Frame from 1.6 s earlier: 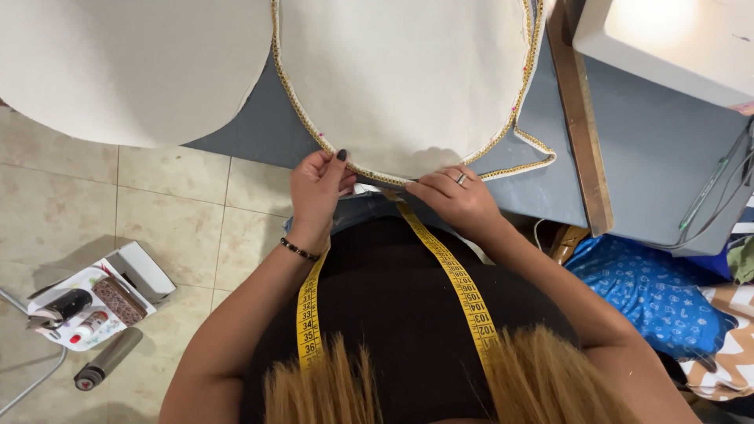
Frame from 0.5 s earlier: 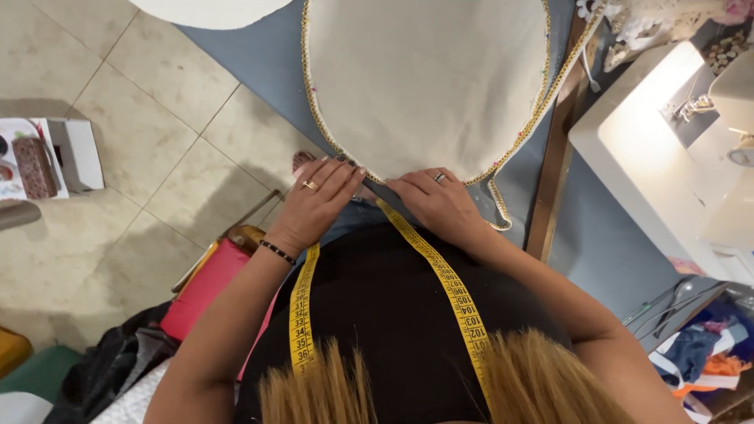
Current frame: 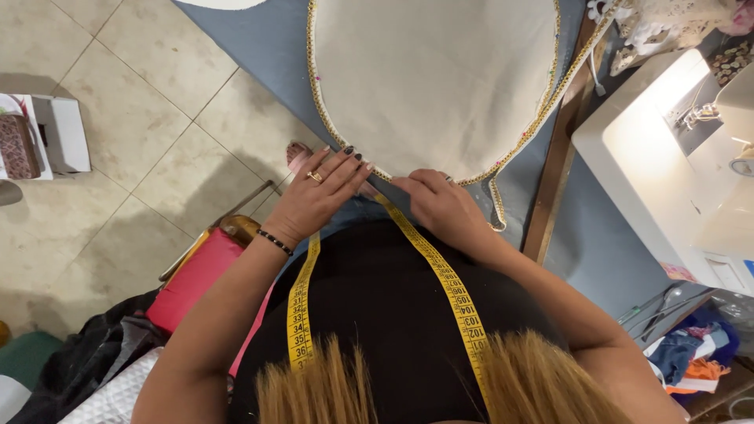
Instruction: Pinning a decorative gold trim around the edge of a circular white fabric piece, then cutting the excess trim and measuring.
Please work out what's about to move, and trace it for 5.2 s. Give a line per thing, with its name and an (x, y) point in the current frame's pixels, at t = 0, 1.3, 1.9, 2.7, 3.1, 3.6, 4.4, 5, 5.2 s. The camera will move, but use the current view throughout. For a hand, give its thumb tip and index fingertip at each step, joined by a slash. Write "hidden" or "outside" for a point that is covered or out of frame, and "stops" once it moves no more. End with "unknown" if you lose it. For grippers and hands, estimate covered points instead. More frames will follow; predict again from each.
left hand: (358, 180)/(370, 165) (378, 196)/(394, 182) (393, 181)/(392, 178) (398, 185)/(395, 180) (397, 183)/(395, 180) (391, 193)/(395, 186) (391, 194)/(399, 182) stops
right hand: (411, 192)/(397, 181) (433, 201)/(427, 198) (405, 181)/(408, 175) (409, 181)/(411, 174) (417, 191)/(416, 186) (420, 191)/(417, 194) (419, 193)/(414, 192) (411, 181)/(416, 177) (407, 182)/(415, 180)

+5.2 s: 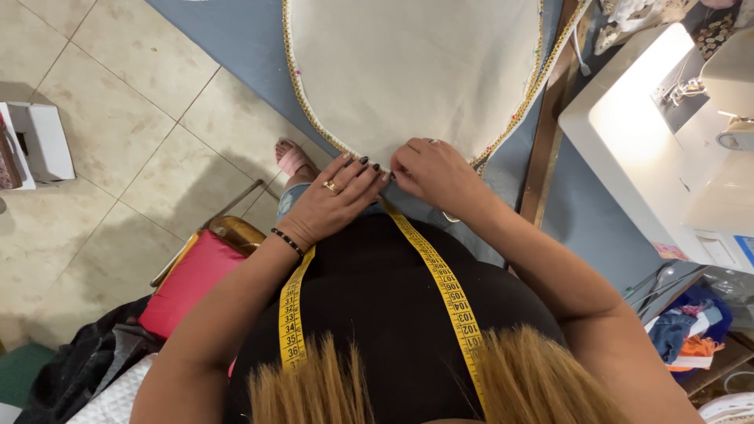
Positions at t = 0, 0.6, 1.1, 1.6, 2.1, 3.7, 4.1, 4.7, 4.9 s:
white fabric circle with gold edging: (413, 65) (414, 65) (412, 66) (414, 61) (430, 20) (404, 37) (384, 39) (346, 42) (336, 43)
gold and white trim: (502, 139) (502, 139) (501, 141) (505, 138) (533, 110) (455, 122) (438, 120) (408, 117) (400, 116)
left hand: (379, 192)/(385, 176) (380, 192)/(386, 175) (378, 192)/(387, 175) (389, 161)/(392, 151) (394, 163)/(389, 161) (399, 163)/(393, 162) unknown
right hand: (394, 173)/(402, 171) (401, 167)/(403, 163) (416, 179)/(417, 175) (420, 170)/(417, 174) (466, 150)/(463, 140) outside outside outside outside

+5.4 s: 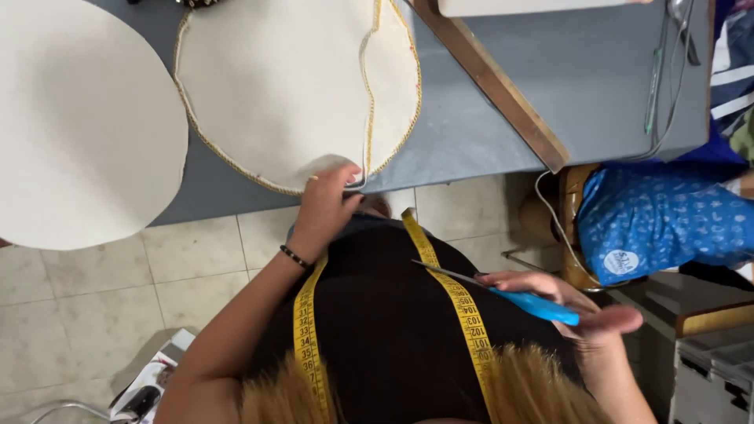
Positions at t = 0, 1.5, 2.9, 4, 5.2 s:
white fabric circle with gold edging: (297, 80) (335, 101) stops
gold and white trim: (370, 118) (399, 134) stops
blue-handled scissors: (504, 292) (503, 232) (439, 235) (428, 223) (439, 220)
left hand: (358, 200)/(361, 177) (386, 195)/(398, 187) (383, 192)/(408, 181) stops
right hand: (616, 310)/(496, 291) (491, 263)/(484, 241) (445, 263)/(432, 246) (431, 247)/(422, 230) (443, 240)/(436, 222)

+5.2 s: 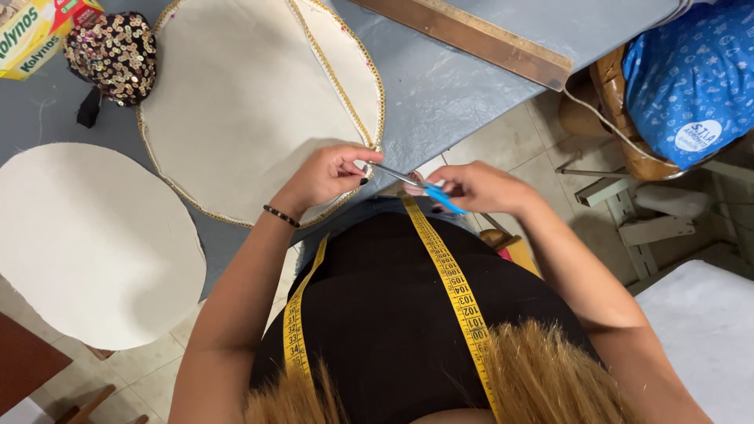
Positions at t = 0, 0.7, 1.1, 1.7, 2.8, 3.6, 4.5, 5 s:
white fabric circle with gold edging: (259, 106) (250, 115) (254, 130) (262, 143) (274, 158) (275, 155) (263, 140) (275, 137)
gold and white trim: (350, 104) (323, 112) (312, 124) (275, 153) stops
blue-handled scissors: (426, 188) (451, 69) (441, 77) stops
left hand: (358, 181)/(381, 157) (356, 178)/(370, 156) (361, 177)/(365, 149) (329, 191)/(329, 168) (363, 204)/(356, 188) (370, 199)/(360, 184) (367, 193)/(360, 177) (377, 193)/(361, 176)
right hand: (438, 207)/(426, 188) (470, 97)/(461, 76) (371, 170)/(367, 164) (372, 170)/(368, 165) (371, 175)/(369, 169) (372, 164)/(372, 159) (374, 145)/(366, 141) (379, 145)/(377, 138)

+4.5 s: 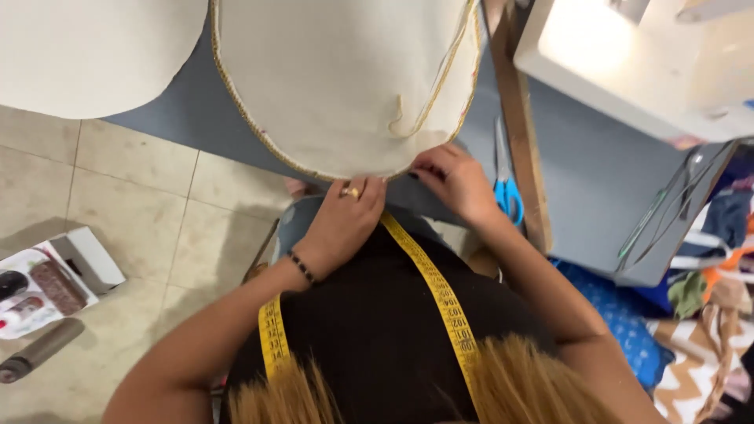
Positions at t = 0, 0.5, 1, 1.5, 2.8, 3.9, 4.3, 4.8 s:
white fabric circle with gold edging: (346, 68) (356, 77) (360, 82) (361, 87) stops
right hand: (417, 167)/(416, 159) (415, 169)/(419, 164) (433, 163)/(439, 160) (411, 172)/(406, 171) stops

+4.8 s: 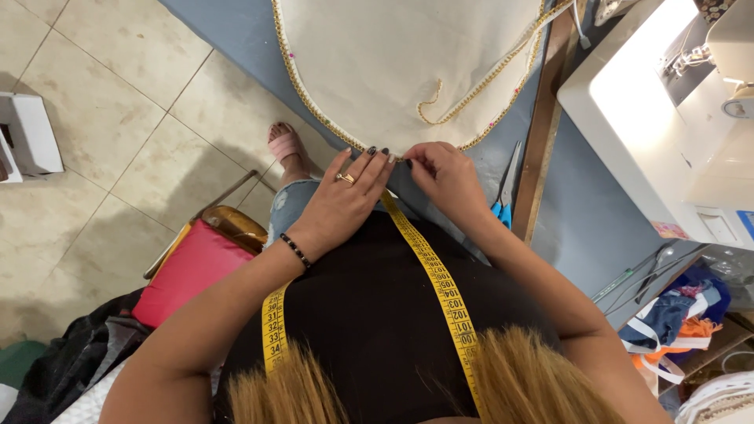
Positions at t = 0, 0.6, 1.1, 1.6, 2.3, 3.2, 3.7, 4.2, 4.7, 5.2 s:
left hand: (378, 185)/(390, 165) (380, 184)/(392, 165) (378, 184)/(392, 165) (378, 184)/(392, 164) (380, 185)/(395, 160) (387, 191)/(403, 156) (393, 189)/(413, 155) (399, 193)/(408, 170) (394, 191)/(403, 169) (390, 188)/(400, 161)
right hand: (413, 164)/(409, 159) (411, 163)/(407, 158) (409, 164)/(407, 161) (407, 164)/(405, 160) (408, 160)/(404, 156) (421, 182)/(425, 157) (419, 185)/(425, 155) (430, 193)/(438, 163) (420, 193)/(429, 162) (409, 188)/(417, 158)

